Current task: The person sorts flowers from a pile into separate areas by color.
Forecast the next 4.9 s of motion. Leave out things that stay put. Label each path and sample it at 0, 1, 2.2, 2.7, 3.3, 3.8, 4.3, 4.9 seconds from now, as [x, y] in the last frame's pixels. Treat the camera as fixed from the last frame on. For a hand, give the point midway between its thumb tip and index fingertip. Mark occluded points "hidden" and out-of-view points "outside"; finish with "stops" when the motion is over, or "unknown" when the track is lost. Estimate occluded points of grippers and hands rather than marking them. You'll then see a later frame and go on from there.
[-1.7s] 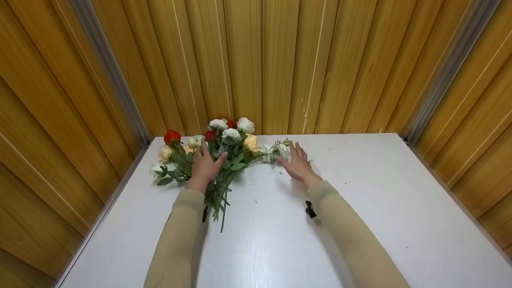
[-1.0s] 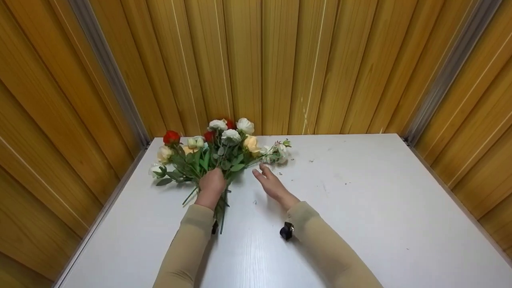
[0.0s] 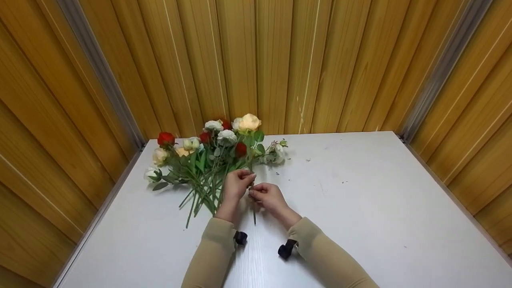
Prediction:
peach rose: [251, 147] [304, 127] [390, 152] [392, 154] [394, 157] stops
large white rose: [238, 128] [238, 128] [243, 156] [243, 157] [245, 155] [245, 147] [251, 141] [258, 139]
left hand: [257, 177] [224, 183] [242, 184] [245, 186] [248, 185] [252, 181] [262, 180] [275, 182]
right hand: [254, 195] [314, 169] [405, 186] unknown

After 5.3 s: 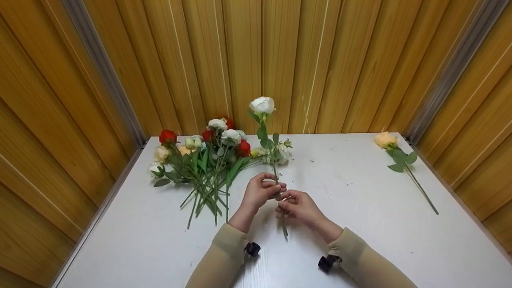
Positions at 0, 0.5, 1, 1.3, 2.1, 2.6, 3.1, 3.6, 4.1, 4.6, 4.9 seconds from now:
large white rose: [268, 142] [289, 132] [332, 132] [353, 139] [360, 156] stops
white flower stem with two blooms: [225, 147] [225, 147] [225, 147] [225, 147] [225, 148] [228, 149] [227, 147] [227, 142] [230, 134] [242, 132] [256, 135]
left hand: [284, 185] [263, 177] [228, 171] [220, 175] [226, 185] [235, 180] [236, 177] [237, 174] [243, 170] [260, 172] [274, 177]
right hand: [283, 206] [305, 190] [348, 182] [369, 187] [384, 196] [384, 197] [384, 196] [383, 193] [376, 180] [327, 179] [300, 190]

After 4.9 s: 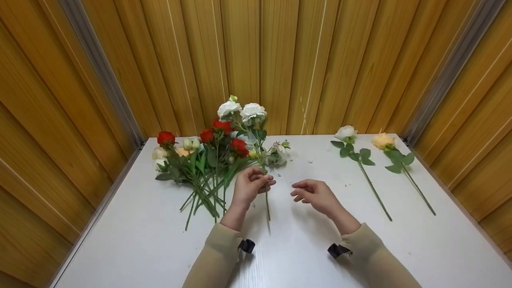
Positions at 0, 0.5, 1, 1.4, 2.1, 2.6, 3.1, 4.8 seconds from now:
white flower stem with two blooms: [254, 136] [264, 144] [267, 146] [292, 138] [355, 136] [362, 148] stops
white rosebud with dark leaves: [171, 174] [171, 174] [171, 174] [171, 174] [171, 174] [171, 174] [171, 174] [163, 202]
left hand: [272, 178] [285, 183] [286, 185] [265, 178] [221, 178] [218, 185] [216, 185] [218, 192]
right hand: [298, 191] [283, 205] [289, 204] [312, 192] [362, 183] [376, 194] [380, 195] [386, 193]

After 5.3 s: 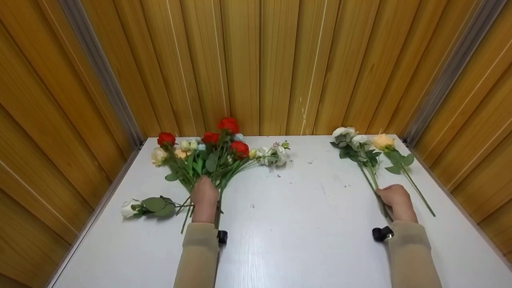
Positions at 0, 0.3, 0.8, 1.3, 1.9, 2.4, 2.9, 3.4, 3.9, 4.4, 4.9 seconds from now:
red rose: [225, 139] [215, 137] [224, 134] [229, 119] [247, 117] [269, 128] [277, 125] [270, 134] [272, 139] [292, 134] [314, 140]
left hand: [214, 187] [215, 190] [215, 187] [231, 177] [259, 174] [283, 188] [288, 189] [285, 183] [287, 187] [249, 175] [216, 180]

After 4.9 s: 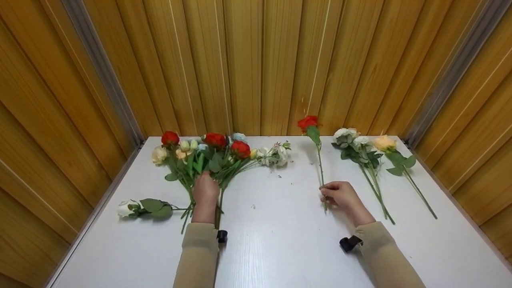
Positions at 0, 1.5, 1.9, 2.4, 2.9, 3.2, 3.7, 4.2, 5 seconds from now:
red rose: [316, 141] [319, 155] stops
red rose: [237, 156] [235, 149] [234, 140] [235, 140] [253, 150] [265, 156] [268, 156] [292, 142] [311, 147]
white rosebud with dark leaves: [157, 209] [157, 209] [157, 209] [157, 209] [157, 209] [157, 209] [157, 209] [157, 209] [154, 223]
left hand: [216, 180] [225, 176] [230, 170] [246, 170] [269, 179] [281, 186] [279, 184] [240, 180] [188, 229]
right hand: [324, 193] [332, 199] [333, 196] [319, 195] [289, 205] [284, 211] [287, 207] [307, 192] [325, 188]

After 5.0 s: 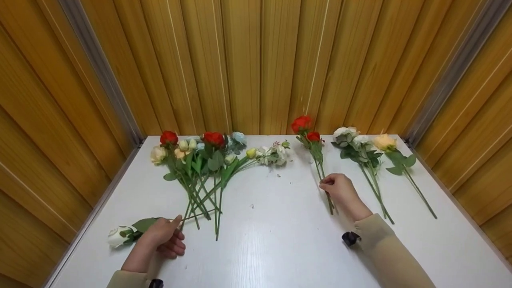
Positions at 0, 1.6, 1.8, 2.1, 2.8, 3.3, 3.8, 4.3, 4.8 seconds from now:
red rose: [310, 146] [306, 158] [303, 158] [302, 159] stops
white rosebud with dark leaves: [146, 226] [168, 192] [168, 183] [191, 166] [249, 157] [259, 156] [266, 156] [278, 151] [321, 138]
left hand: [186, 229] [173, 216] [176, 208] [199, 190] [253, 180] [266, 179] [277, 181] [260, 182] [230, 190]
right hand: [324, 187] [322, 191] [320, 191] [319, 191] [318, 192] [310, 187] [279, 203] [292, 194] [328, 177]

